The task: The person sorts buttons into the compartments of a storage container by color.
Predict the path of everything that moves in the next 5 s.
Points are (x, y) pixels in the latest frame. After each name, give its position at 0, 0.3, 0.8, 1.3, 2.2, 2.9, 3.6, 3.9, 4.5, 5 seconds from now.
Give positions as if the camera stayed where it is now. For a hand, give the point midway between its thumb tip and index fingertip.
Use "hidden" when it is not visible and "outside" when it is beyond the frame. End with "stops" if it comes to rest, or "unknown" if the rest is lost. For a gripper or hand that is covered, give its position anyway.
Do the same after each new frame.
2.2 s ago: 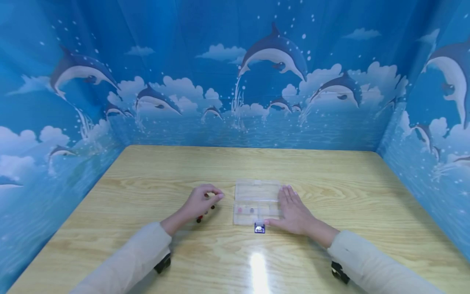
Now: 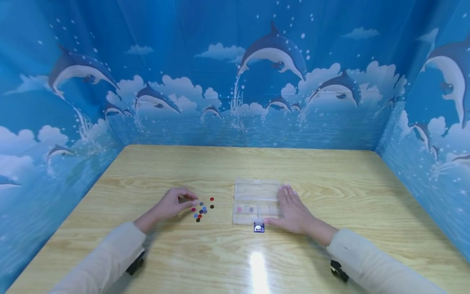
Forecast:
bright pink button: (193, 210) (193, 210) (193, 209) (193, 209) (193, 207) (194, 205) (202, 201) (205, 200) (213, 198) (223, 198)
left hand: (196, 202) (194, 207) (194, 209) (194, 209) (193, 206) (194, 204) (201, 200) (204, 200) (212, 198) (223, 197)

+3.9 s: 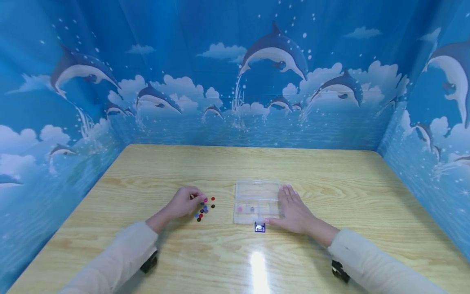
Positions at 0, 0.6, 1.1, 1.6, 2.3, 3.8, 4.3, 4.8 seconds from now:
bright pink button: (206, 199) (214, 198) (224, 198) (235, 200) hidden (241, 205) stops
left hand: (205, 200) (213, 198) (224, 197) (234, 198) (239, 201) (223, 198) (217, 200) (209, 203)

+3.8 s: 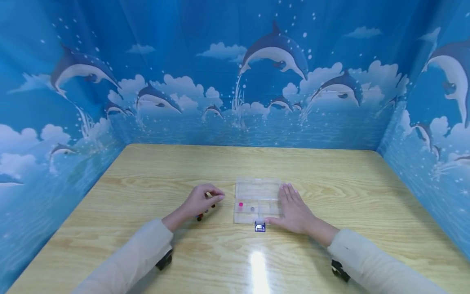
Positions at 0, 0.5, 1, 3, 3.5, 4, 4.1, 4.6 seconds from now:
dark purple button: (202, 211) (202, 211) (202, 211) (201, 210) (202, 208) (204, 206) (205, 205) (212, 202)
left hand: (223, 197) (217, 200) (209, 202) (200, 210) (200, 207) (203, 204) (203, 204) (210, 201)

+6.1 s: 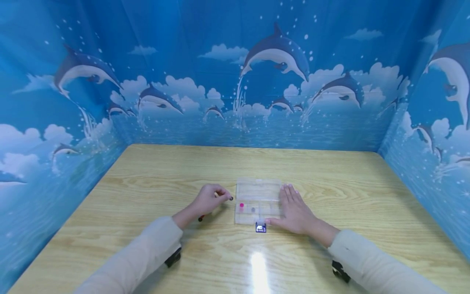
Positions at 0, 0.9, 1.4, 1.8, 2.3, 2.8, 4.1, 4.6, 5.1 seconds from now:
dark purple button: (231, 198) (242, 200) (249, 200) (254, 202) (256, 207) stops
left hand: (230, 197) (240, 198) (247, 200) (253, 201) (256, 203) (252, 198) (233, 194) (223, 193) (213, 193)

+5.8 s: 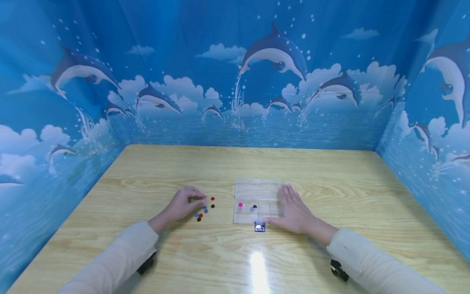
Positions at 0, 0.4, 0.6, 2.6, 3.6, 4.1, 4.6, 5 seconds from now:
gray button: (202, 203) (202, 203) (202, 203) (209, 199) (209, 199) (210, 197) (211, 197) (213, 194)

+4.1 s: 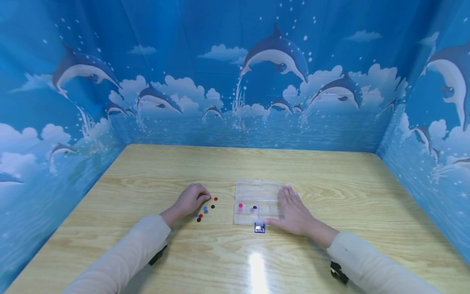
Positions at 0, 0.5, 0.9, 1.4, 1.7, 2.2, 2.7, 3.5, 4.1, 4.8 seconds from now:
gray button: (210, 198) (212, 198) (213, 195) (217, 194) (221, 194) (227, 195) (236, 196) (249, 199) (259, 201) (265, 204)
left hand: (209, 198) (210, 197) (212, 195) (216, 194) (219, 195) (225, 195) (233, 196) (247, 199) (257, 202) (264, 205)

